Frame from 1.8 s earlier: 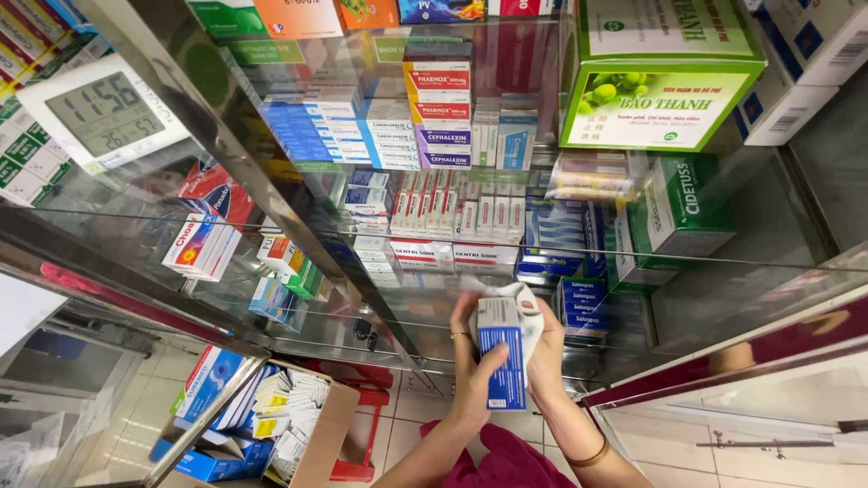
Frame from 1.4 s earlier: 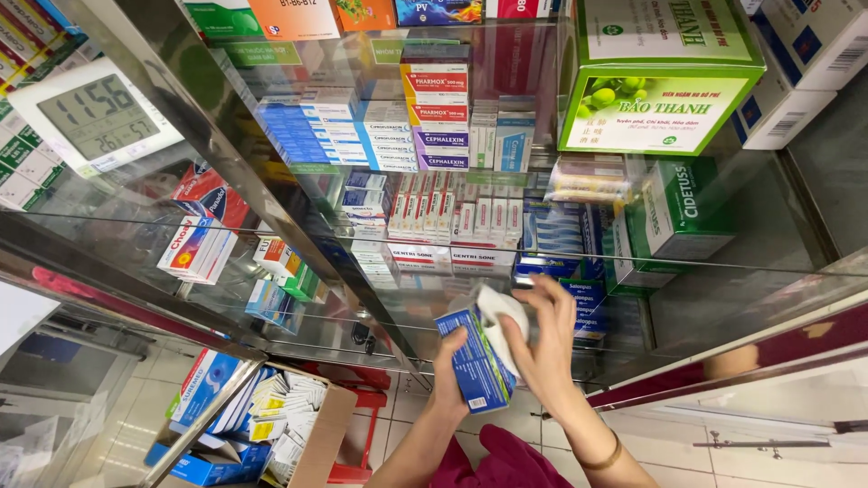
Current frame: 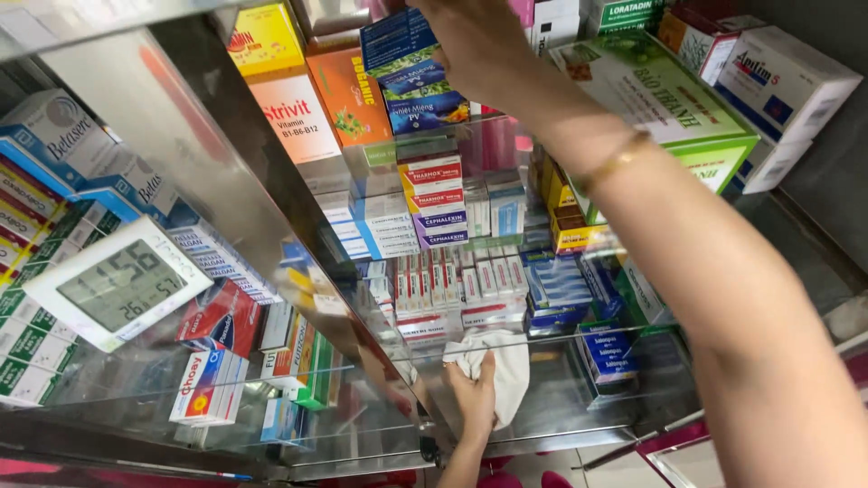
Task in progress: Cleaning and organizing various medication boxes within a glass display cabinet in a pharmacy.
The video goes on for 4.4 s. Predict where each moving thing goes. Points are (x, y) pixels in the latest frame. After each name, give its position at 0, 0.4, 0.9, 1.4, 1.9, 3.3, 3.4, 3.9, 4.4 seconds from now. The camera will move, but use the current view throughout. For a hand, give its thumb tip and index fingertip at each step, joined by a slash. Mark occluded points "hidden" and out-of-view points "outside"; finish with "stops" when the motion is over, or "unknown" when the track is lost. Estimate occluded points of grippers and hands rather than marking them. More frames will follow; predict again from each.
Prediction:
large green Bao Thanh box: (658, 115) (658, 115) (658, 115) (658, 115) (606, 127) outside outside (560, 421) (537, 380)
left hand: (487, 354)/(458, 338) (488, 353)/(463, 337) (486, 355)/(462, 339) (487, 358)/(467, 340) (487, 359)/(467, 341) (488, 366)/(464, 346) (490, 369)/(466, 348) (490, 370)/(467, 351) (494, 368)/(474, 349)

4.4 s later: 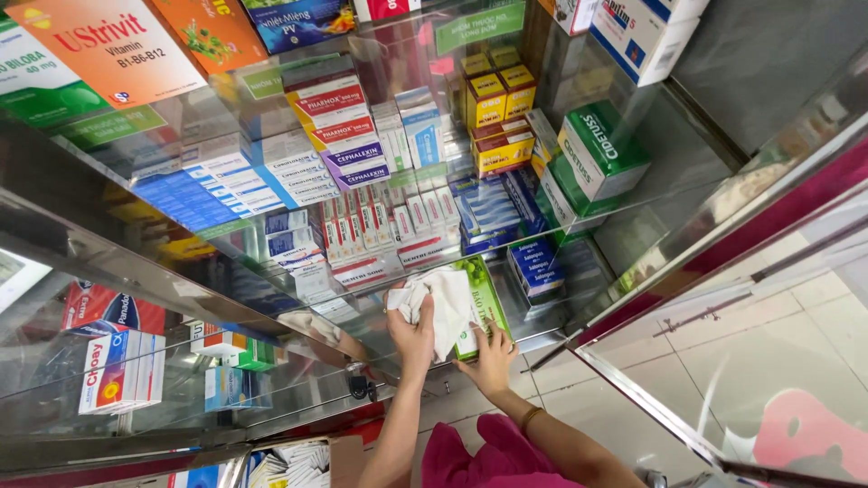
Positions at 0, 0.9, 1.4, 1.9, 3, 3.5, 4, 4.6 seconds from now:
white cleaning cloth: (439, 305) (441, 310) (443, 299) (443, 303) (541, 111) (434, 102) (414, 20) (443, 35)
pink and white Imexofen box: (387, 8) (387, 8) outside outside (726, 375) (669, 369) (601, 360) (590, 352)
left hand: (428, 298)/(407, 284) (431, 302)/(412, 288) (431, 291)/(414, 277) (433, 295)/(417, 283) (500, 74)/outside (549, 128)/(493, 74) (488, 17)/outside (525, 51)/(492, 44)
right hand: (455, 365)/(474, 324) (440, 120)/(442, 47) outside outside (794, 371)/(783, 326) (735, 371)/(710, 322) (649, 367)/(645, 326) (624, 342)/(621, 314)

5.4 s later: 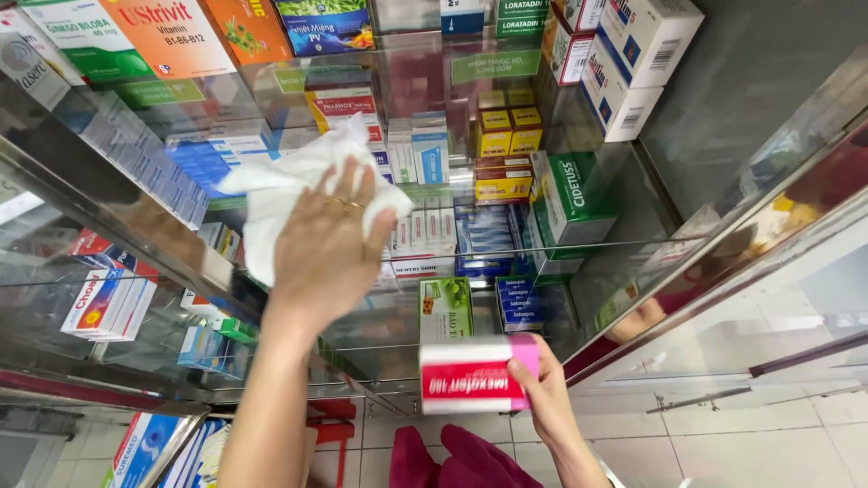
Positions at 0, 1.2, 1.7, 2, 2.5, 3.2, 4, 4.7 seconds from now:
white cleaning cloth: (298, 190) (453, 298) (457, 334) (476, 355) (486, 364) (451, 371) (397, 348) (402, 352)
pink and white Imexofen box: (477, 375) (515, 362) (485, 311) (474, 317) (486, 318) (453, 319) (477, 310) outside
left hand: (390, 219)/(369, 174) (491, 342)/(463, 283) (479, 355)/(453, 310) (465, 347)/(456, 296) (498, 375)/(472, 313) (461, 359)/(450, 318) (395, 316)/(431, 309) (391, 326)/(422, 322)
right hand: (504, 368)/(505, 349) (514, 378)/(522, 340) (503, 310)/(511, 281) (503, 331)/(489, 288) (507, 319)/(487, 285) (469, 293)/(460, 278) (520, 340)/(548, 279) outside

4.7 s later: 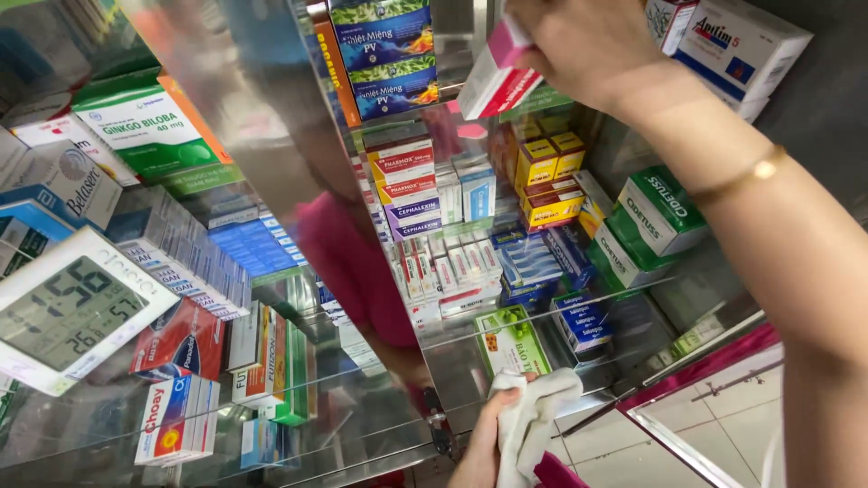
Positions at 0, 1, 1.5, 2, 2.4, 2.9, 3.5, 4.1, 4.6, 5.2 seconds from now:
white cleaning cloth: (529, 418) (546, 374) (546, 376) (542, 378) (534, 364) (493, 324) (525, 322) (565, 368) (576, 376) (550, 121)
pink and white Imexofen box: (499, 75) (487, 51) (471, 47) stops
white and blue Medrol box: (523, 61) (523, 61) (526, 49) (583, 23) (640, 364) (536, 357) (558, 352) (565, 322) (577, 319) (579, 339)
left hand: (512, 393)/(534, 379) (527, 365)/(536, 345) (530, 365)/(537, 345) (512, 350)/(528, 333) (496, 351)/(524, 333) (504, 353)/(486, 318) (568, 354)/(547, 314) (577, 340)/(548, 306) (575, 390)/(561, 345) (582, 127)/(552, 131)
right hand: (521, 65)/(526, 29) (475, 30)/outside (530, 45)/(532, 2) (592, 34)/outside (670, 381)/(689, 363) (557, 389)/(556, 349) (568, 367)/(557, 336) (581, 325)/(581, 302) (597, 297)/(594, 282) (597, 318)/(593, 297)

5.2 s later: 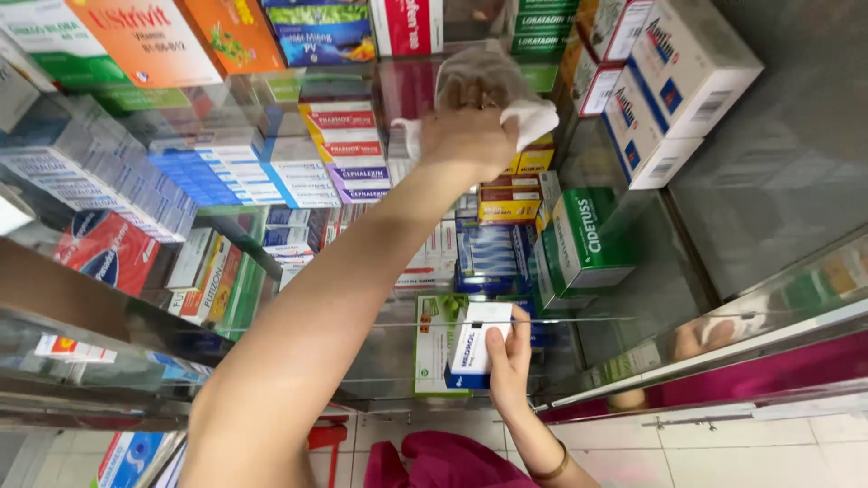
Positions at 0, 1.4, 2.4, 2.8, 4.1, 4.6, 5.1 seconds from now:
white cleaning cloth: (486, 102) (332, 264) (427, 336) stops
white and blue Medrol box: (479, 344) (427, 402) (405, 93) (436, 2) (419, 9) stops
orange and maroon Tra Gung box: (613, 24) (613, 24) (613, 24) (613, 24) (613, 24) (529, 6) outside
left hand: (515, 118)/(492, 114) (368, 317)/(338, 286) (411, 305)/(412, 294) (407, 300)/(410, 291) (408, 303)/(411, 296) stops
right hand: (493, 330)/(502, 306) (431, 394)/(429, 356) (476, 100)/(477, 30) outside outside unknown

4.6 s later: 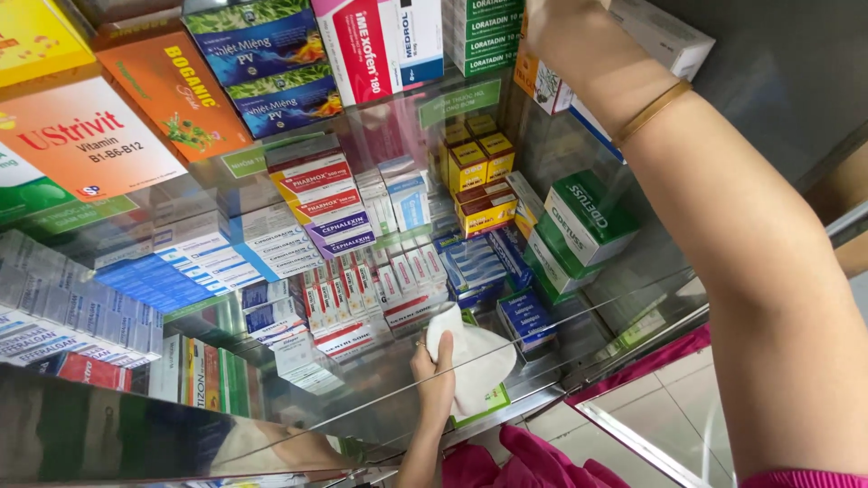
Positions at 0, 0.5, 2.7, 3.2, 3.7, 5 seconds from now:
orange and maroon Tra Gung box: (502, 9) (438, 20) (219, 157) stops
white Apitim 5 box: (665, 38) (665, 38) (665, 38) (609, 71) (562, 99) hidden

